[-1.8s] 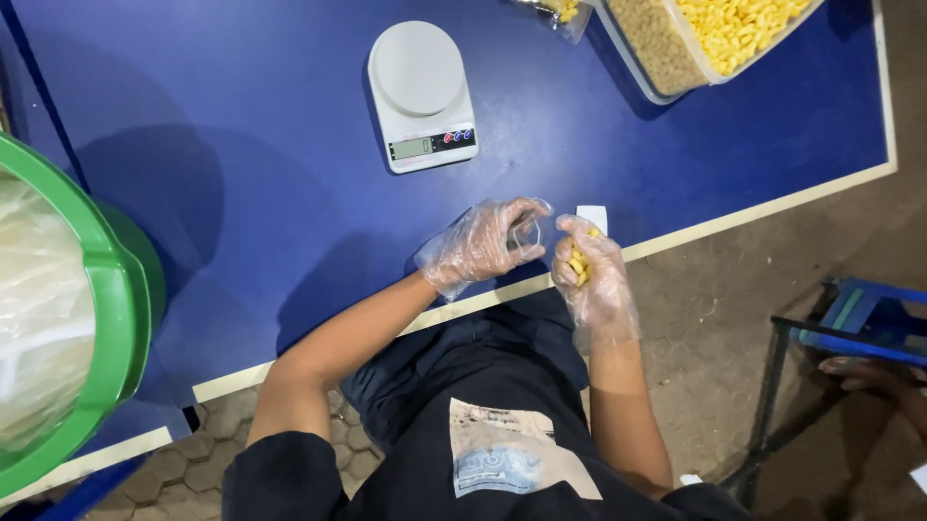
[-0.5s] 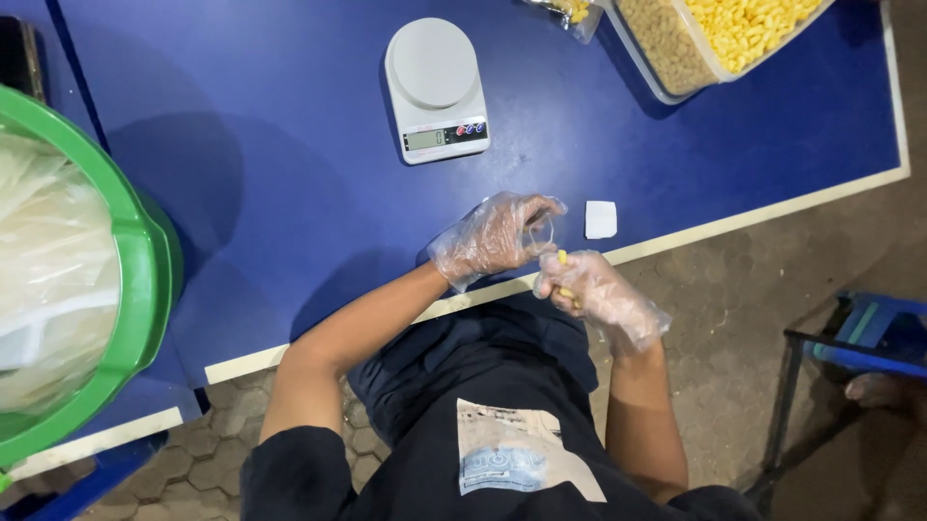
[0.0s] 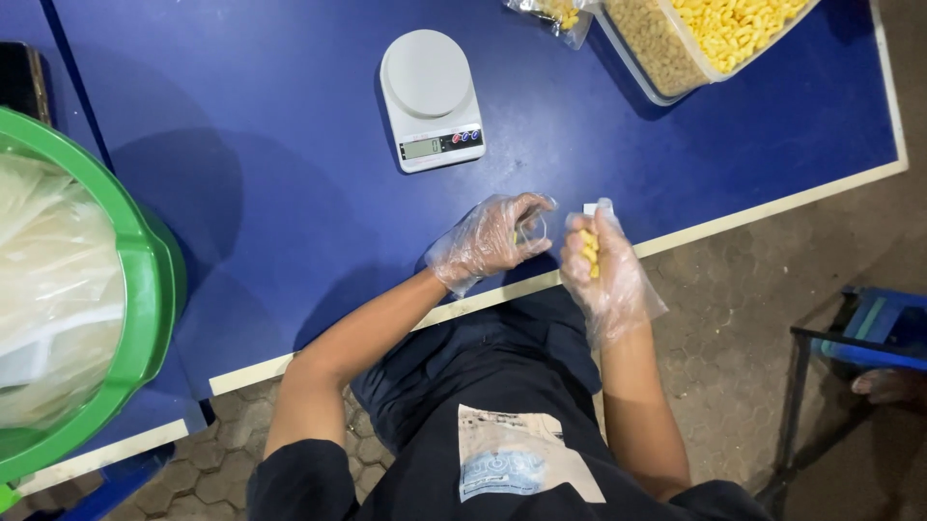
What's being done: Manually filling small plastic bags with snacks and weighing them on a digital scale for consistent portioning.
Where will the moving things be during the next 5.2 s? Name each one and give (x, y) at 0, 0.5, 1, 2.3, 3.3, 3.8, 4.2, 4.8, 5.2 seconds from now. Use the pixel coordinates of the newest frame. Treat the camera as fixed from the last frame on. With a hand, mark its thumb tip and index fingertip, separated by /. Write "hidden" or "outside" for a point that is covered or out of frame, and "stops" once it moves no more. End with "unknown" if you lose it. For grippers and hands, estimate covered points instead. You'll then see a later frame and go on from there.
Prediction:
handful of yellow puffed snacks: (589, 252) (586, 251) (586, 242) (583, 238) (573, 239) (589, 239) (590, 241) (651, 244) (580, 243)
right hand: (602, 207)/(577, 230) (584, 230)/(564, 217) (583, 207)/(566, 201) (586, 212)/(577, 201) (561, 220)/(563, 210) (593, 216)/(585, 200) (603, 222)/(586, 199) (670, 208)/(649, 225) (559, 230)/(570, 222)

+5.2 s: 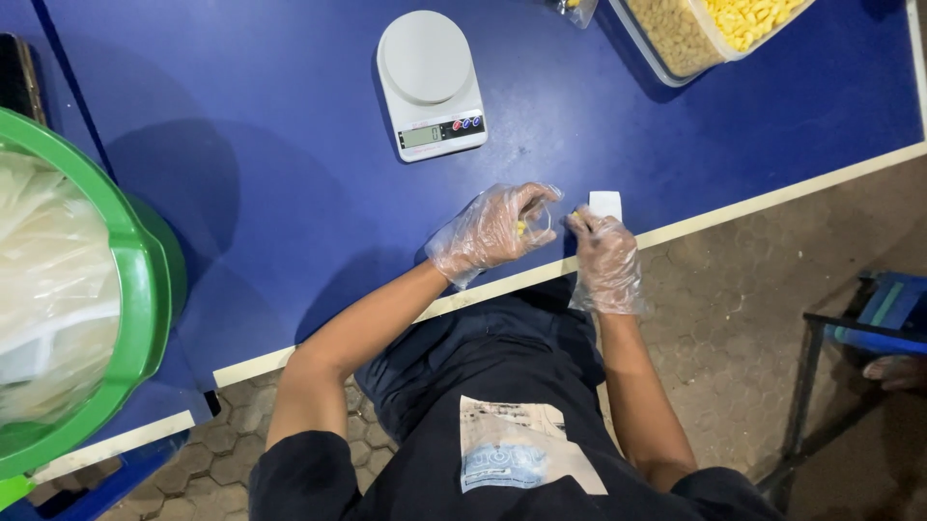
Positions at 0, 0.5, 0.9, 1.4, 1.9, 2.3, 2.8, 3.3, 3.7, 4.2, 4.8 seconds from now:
small clear plastic bag: (533, 220) (533, 220) (533, 221) (534, 221) (533, 221) (534, 221) (532, 220) (532, 220) (531, 222) (508, 212) (481, 104)
handful of yellow puffed snacks: (588, 232) (593, 220) (592, 234) (591, 230) (603, 229) (603, 227) (557, 220) (595, 227) (568, 220) hidden hidden
left hand: (559, 236)/(555, 200) (559, 235)/(553, 200) (559, 238)/(555, 200) (559, 238)/(555, 203) (559, 235)/(554, 202) (559, 237)/(553, 201) (555, 235)/(548, 208) (560, 238)/(554, 198) (560, 236)/(554, 199) (507, 197)/(543, 166) (532, 136)/(504, 56)
right hand: (566, 218)/(578, 210) (588, 208)/(586, 215) (605, 214)/(587, 199) (591, 208)/(585, 184) (619, 189)/(603, 182) (601, 212)/(605, 184) (552, 209)/(559, 173) (610, 197)/(604, 189) (636, 214)/(596, 165) (634, 217)/(600, 190) (558, 235)/(542, 233)

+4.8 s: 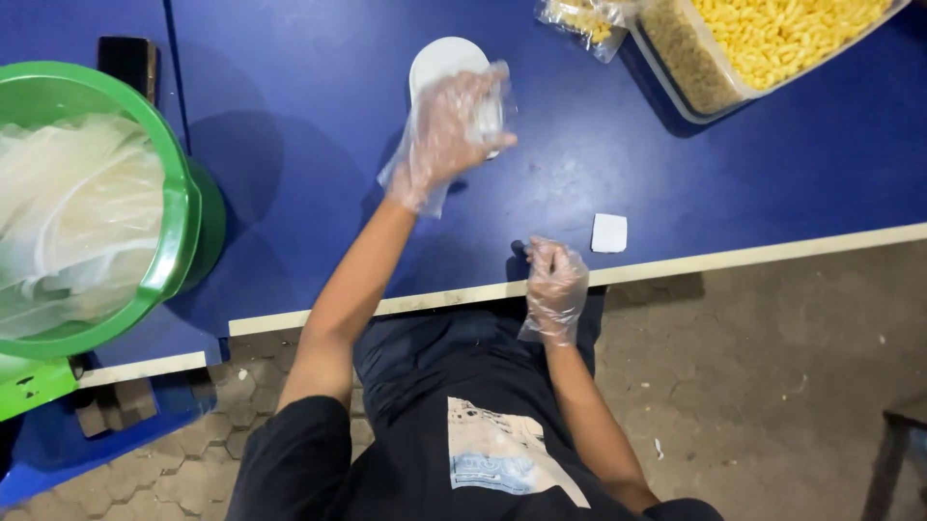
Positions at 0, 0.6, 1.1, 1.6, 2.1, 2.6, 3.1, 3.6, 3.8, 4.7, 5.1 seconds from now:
small clear plastic bag: (478, 110) (472, 71) (472, 71) (480, 134) (489, 201) (501, 279) (521, 264) (504, 266) (493, 268) (499, 293) (479, 285)
handful of yellow puffed snacks: hidden hidden hidden hidden hidden hidden hidden (745, 47) (613, 164) (556, 279) (554, 246)
left hand: (520, 141)/(507, 73) (474, 167)/(405, 78) (466, 252)/(401, 189) (519, 109)/(517, 11) (522, 211)/(504, 171) (522, 282)/(518, 247) (544, 271)/(534, 237) (533, 281)/(519, 220) (521, 280)/(508, 221) (539, 304)/(520, 266) (523, 295)/(510, 258)
right hand: (549, 244)/(535, 241) (538, 242)/(530, 241) (542, 190)/(575, 158) (535, 180)/(543, 159) (657, 84)/(670, 80) (706, 14)/(705, 22) outside (766, 26)/(767, 24) (628, 149)/(623, 134) (524, 271)/(521, 256) (562, 236)/(553, 232)

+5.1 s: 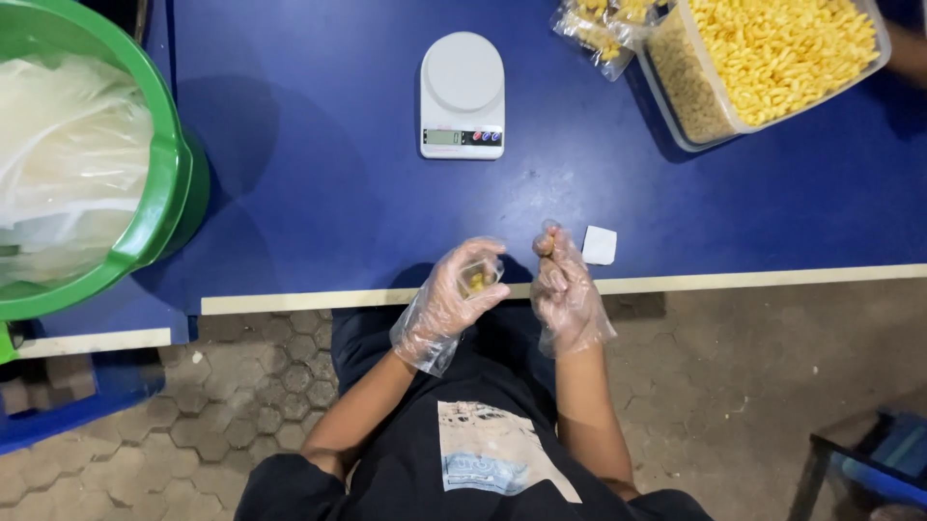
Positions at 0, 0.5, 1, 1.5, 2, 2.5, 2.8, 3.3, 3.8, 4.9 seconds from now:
handful of yellow puffed snacks: (549, 246) (550, 246) (550, 246) (515, 292) (541, 255) (530, 267) (537, 255) (548, 236) hidden hidden
right hand: (558, 237)/(549, 232) (518, 255)/(506, 244) (561, 236)/(546, 217) (514, 277)/(497, 253) (546, 244)/(540, 227) (536, 263)/(525, 243) (519, 263)/(512, 246) (557, 233)/(548, 206) (503, 277)/(490, 260) (497, 287)/(480, 261)

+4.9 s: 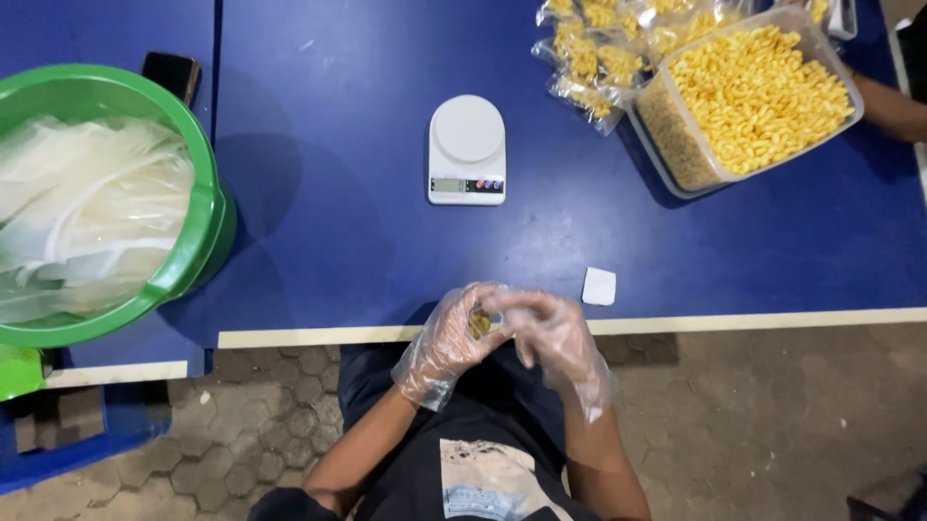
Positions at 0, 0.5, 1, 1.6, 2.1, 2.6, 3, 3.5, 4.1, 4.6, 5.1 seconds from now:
small clear plastic bag: (482, 320) (493, 304) (478, 140) (486, 137) (486, 137) (486, 137) (486, 137) (499, 147) (498, 242) (472, 321) (475, 329)
left hand: (522, 330)/(512, 292) (534, 330)/(518, 267) (519, 163)/(513, 106) (512, 199)/(476, 112) (416, 241)/(351, 206) (425, 209)/(353, 177) (436, 196)/(367, 165) (520, 188)/(539, 109) (525, 237)/(520, 189) (491, 293)/(487, 285) (490, 295)/(486, 287)
right hand: (497, 323)/(482, 300) (506, 337)/(497, 300) (523, 275)/(523, 265) (525, 261)/(522, 253) (461, 300)/(477, 263) (428, 332)/(433, 328) (436, 315)/(440, 315) (525, 271)/(529, 259) (531, 263)/(531, 251) (477, 294)/(491, 301) (482, 290)/(489, 300)

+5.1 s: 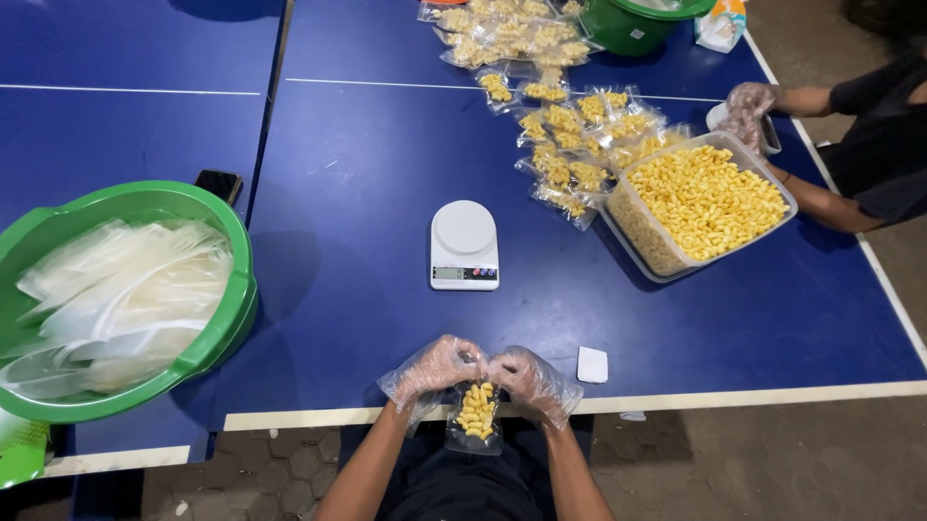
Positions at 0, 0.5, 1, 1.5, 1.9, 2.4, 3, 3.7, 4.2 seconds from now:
small clear plastic bag: (477, 410) (470, 413) (480, 397) (483, 361) (557, 194) (572, 183) hidden hidden hidden
left hand: (490, 374)/(486, 367) (482, 375)/(484, 369) (494, 383)/(496, 372) (497, 379)/(488, 346) (586, 213)/(558, 182) (541, 259)/(529, 229) (131, 342)/(72, 307) (84, 242)/(113, 233) (73, 238)/(92, 238)
right hand: (482, 370)/(489, 381) (481, 375)/(492, 386) (484, 363)/(487, 368) (505, 333)/(503, 352) (524, 323)/(508, 335) (521, 332)/(511, 346) (526, 350)/(522, 332) (529, 322)/(526, 327) (526, 327)/(526, 336)

